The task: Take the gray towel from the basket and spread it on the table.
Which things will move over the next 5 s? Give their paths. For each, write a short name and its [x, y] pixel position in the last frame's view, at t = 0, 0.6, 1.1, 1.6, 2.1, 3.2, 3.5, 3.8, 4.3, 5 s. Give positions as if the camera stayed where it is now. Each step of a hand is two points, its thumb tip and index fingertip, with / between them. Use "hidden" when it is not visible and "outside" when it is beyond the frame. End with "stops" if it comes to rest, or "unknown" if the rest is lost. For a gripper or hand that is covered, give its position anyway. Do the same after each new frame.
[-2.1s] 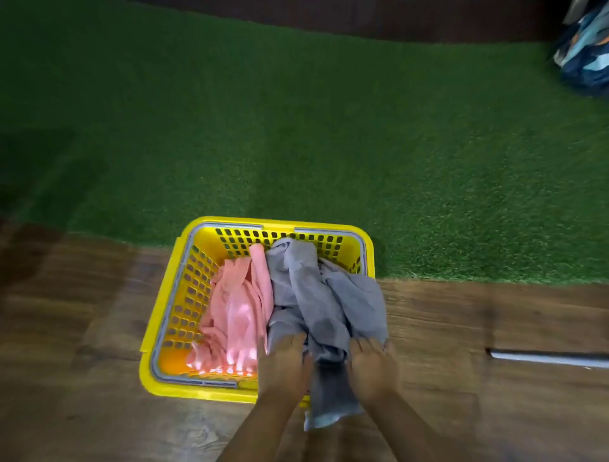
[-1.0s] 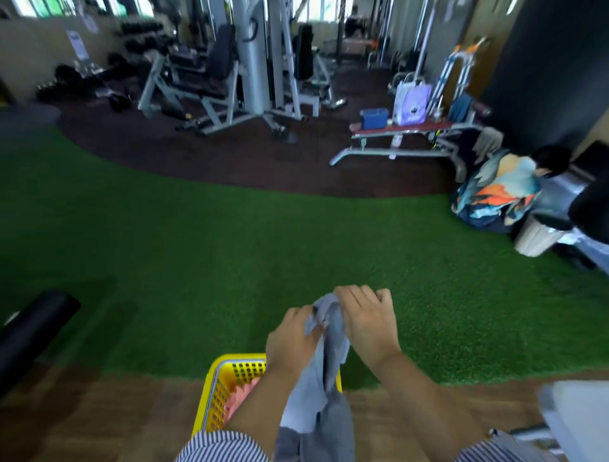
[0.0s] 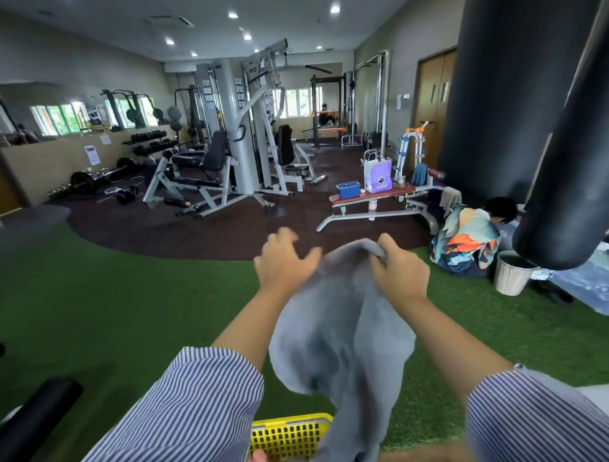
large gray towel: [344, 338] [337, 319] [299, 348] [392, 350] [522, 368] [504, 260] [586, 335] outside outside outside
left hand: [326, 251]/[312, 242] [225, 233]/[233, 223] [203, 228]/[201, 237] [399, 238]/[387, 253] [530, 261]/[519, 277] [503, 197]/[485, 206] [581, 298]/[549, 304] [600, 414]/[582, 417] outside outside
right hand: [376, 254]/[382, 257] [364, 256]/[393, 263] [364, 259]/[374, 269] [514, 266]/[529, 278] outside outside outside outside outside unknown

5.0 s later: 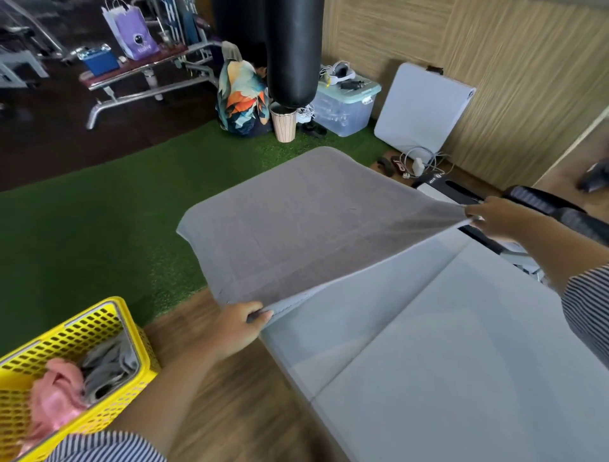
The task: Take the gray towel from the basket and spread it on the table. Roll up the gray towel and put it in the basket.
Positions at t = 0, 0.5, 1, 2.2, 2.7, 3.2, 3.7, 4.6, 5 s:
large gray towel: [309, 224] [330, 236] [345, 261] [366, 300] [375, 308] [385, 281] stops
left hand: [273, 310]/[261, 326] [372, 391]/[359, 408] outside outside outside outside outside outside [143, 351]/[143, 334]
right hand: [473, 222]/[469, 220] [593, 271]/[589, 270] outside outside outside outside outside outside [250, 351]/[253, 340]

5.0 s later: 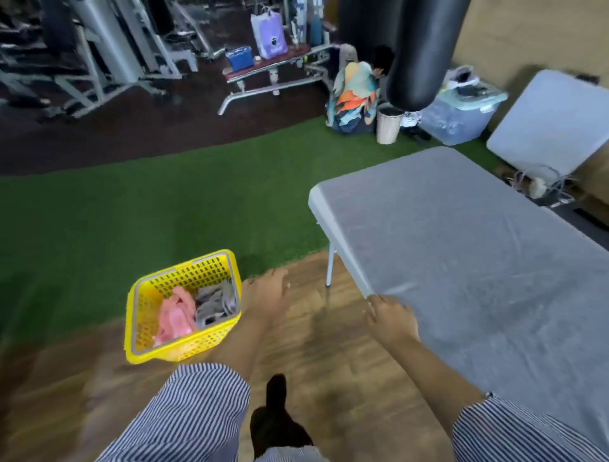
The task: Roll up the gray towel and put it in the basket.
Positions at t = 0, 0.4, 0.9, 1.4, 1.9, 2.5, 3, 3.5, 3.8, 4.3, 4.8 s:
large gray towel: [495, 262] [495, 262] [492, 285] [483, 280] [498, 315] stops
left hand: [288, 278]/[286, 267] [304, 189]/[307, 186] [324, 182]/[319, 186] [298, 194]/[298, 193] [367, 207]/[370, 201] [568, 451]/[579, 435] outside outside outside outside outside
right hand: [367, 304]/[368, 298] [344, 231]/[350, 229] [349, 231]/[348, 228] [337, 237]/[333, 236] [382, 259]/[389, 255] outside outside outside outside outside outside

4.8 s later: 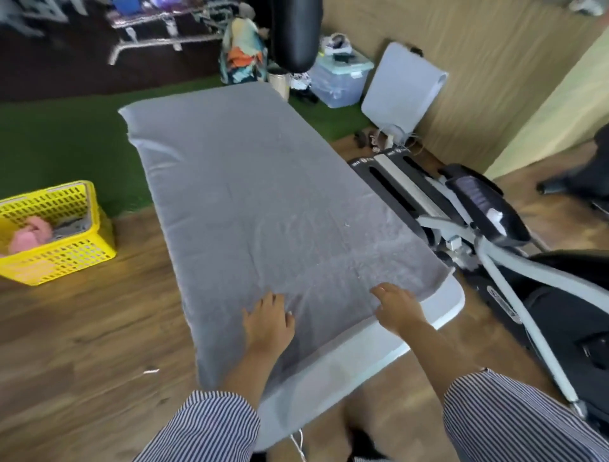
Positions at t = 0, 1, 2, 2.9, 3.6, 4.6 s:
left hand: [288, 313]/[280, 299] [241, 441]/[245, 416] [227, 434]/[230, 415] [261, 393]/[255, 385] [248, 394]/[242, 397] [250, 408]/[254, 391]
right hand: [382, 300]/[372, 283] [449, 290]/[435, 285] [456, 287]/[450, 288] [452, 292]/[437, 283] [448, 289]/[444, 286] [442, 289]/[434, 283]

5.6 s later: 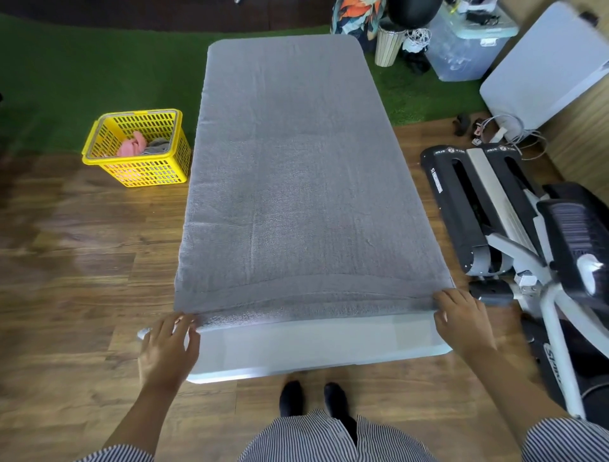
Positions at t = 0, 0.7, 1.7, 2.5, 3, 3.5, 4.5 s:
left hand: [184, 331]/[187, 322] [162, 320]/[160, 322] [203, 325]/[219, 308] [204, 321]/[215, 308] [182, 330]/[196, 310] [183, 323]/[195, 308] [203, 316]/[201, 304]
right hand: [449, 322]/[441, 307] [448, 313]/[444, 309] [436, 306]/[424, 298] [424, 313]/[423, 306] [443, 320]/[434, 309] [443, 307]/[432, 294] [437, 316]/[432, 303]

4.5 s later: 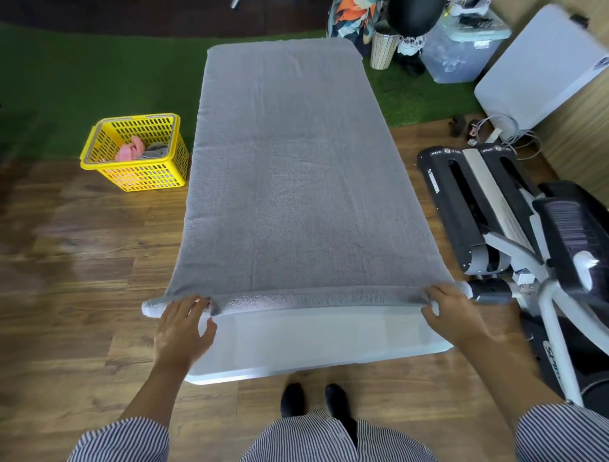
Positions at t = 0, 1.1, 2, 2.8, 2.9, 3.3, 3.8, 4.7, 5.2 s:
left hand: [204, 317]/[202, 306] [196, 321]/[197, 319] [203, 318]/[202, 318] [230, 317]/[236, 308] [230, 319]/[236, 306] [227, 314]/[219, 310] [190, 326]/[204, 314] [187, 334]/[209, 303] [205, 324]/[212, 302]
right hand: [436, 314]/[431, 300] [441, 309]/[436, 305] [430, 302]/[429, 307] [426, 304]/[425, 305] [428, 304]/[426, 304] [401, 317]/[394, 295] [338, 304]/[335, 303] [363, 310]/[352, 298] [425, 319]/[422, 294]

